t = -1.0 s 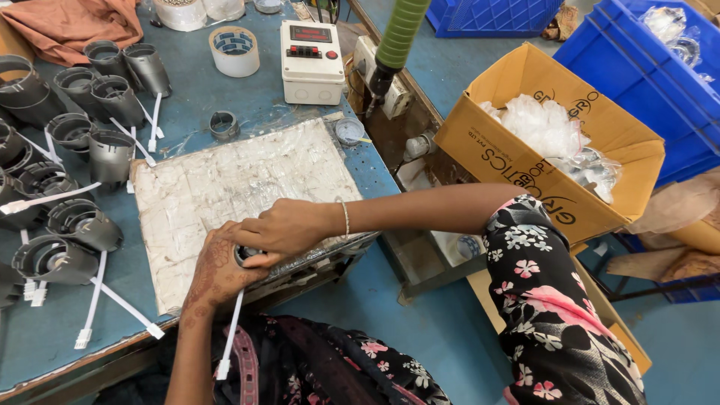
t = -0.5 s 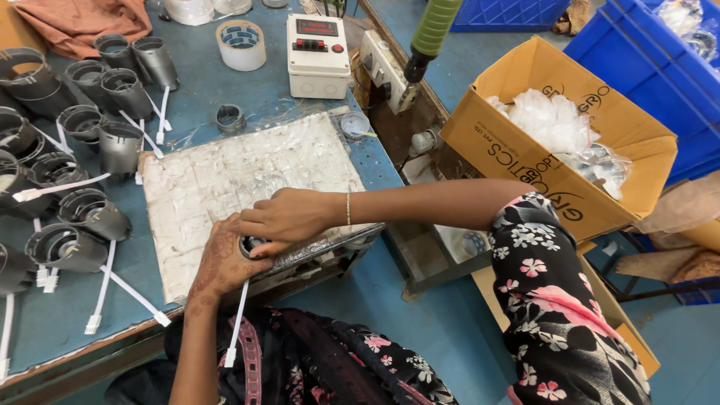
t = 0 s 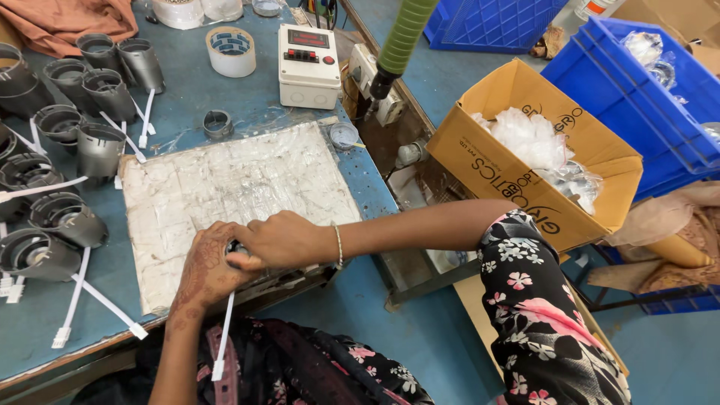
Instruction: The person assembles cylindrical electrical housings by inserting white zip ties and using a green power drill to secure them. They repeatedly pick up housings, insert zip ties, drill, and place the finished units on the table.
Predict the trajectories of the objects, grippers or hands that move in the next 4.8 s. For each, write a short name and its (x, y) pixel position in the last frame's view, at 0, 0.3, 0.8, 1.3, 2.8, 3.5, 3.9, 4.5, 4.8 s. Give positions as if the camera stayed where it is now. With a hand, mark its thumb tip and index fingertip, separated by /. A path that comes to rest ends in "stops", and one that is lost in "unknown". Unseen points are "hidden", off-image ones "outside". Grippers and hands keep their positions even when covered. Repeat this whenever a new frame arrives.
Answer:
dark grey cylindrical housing with white lead: (236, 249) (235, 247) (242, 256) (245, 269) (205, 275) (206, 277) (206, 272) (157, 267) (168, 256)
left hand: (260, 268)/(248, 237) (256, 254)/(240, 234) (262, 268)/(247, 237) (261, 280)/(253, 250) (229, 277)/(201, 252) (230, 282)/(207, 267) (230, 278)/(210, 266) (182, 258)/(149, 242) (194, 233)/(163, 224)
right hand: (235, 260)/(243, 232) (234, 258)/(239, 227) (258, 276)/(229, 241) (264, 266)/(241, 258) (219, 285)/(208, 257) (230, 260)/(231, 271) (228, 261)/(228, 275) (231, 274)/(230, 285) (233, 268)/(230, 277)

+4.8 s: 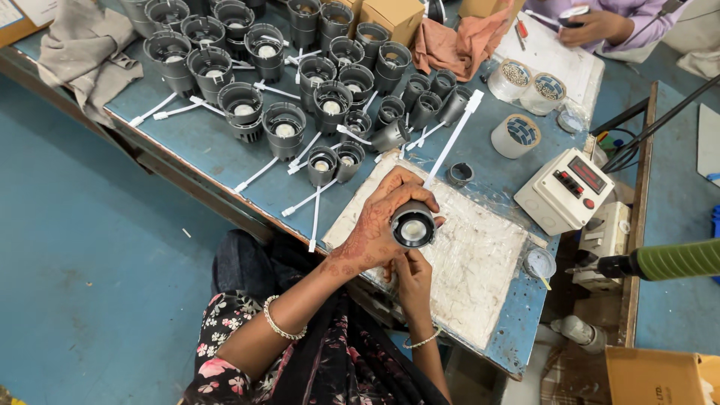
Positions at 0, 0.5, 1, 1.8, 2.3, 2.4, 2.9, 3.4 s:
dark grey cylindrical housing with white lead: (413, 226) (391, 221) (413, 248) (410, 245) (411, 244) (410, 242) stops
left hand: (440, 228)/(432, 207) (410, 224)/(402, 201) (417, 258)/(416, 236) (417, 249)/(414, 233) (413, 253)/(413, 235) (412, 252)/(415, 232) stops
right hand: (399, 253)/(390, 256) (407, 249)/(407, 243) (414, 265)/(428, 240) (407, 248)/(421, 238) (410, 247)/(424, 237) (410, 245)/(423, 235) stops

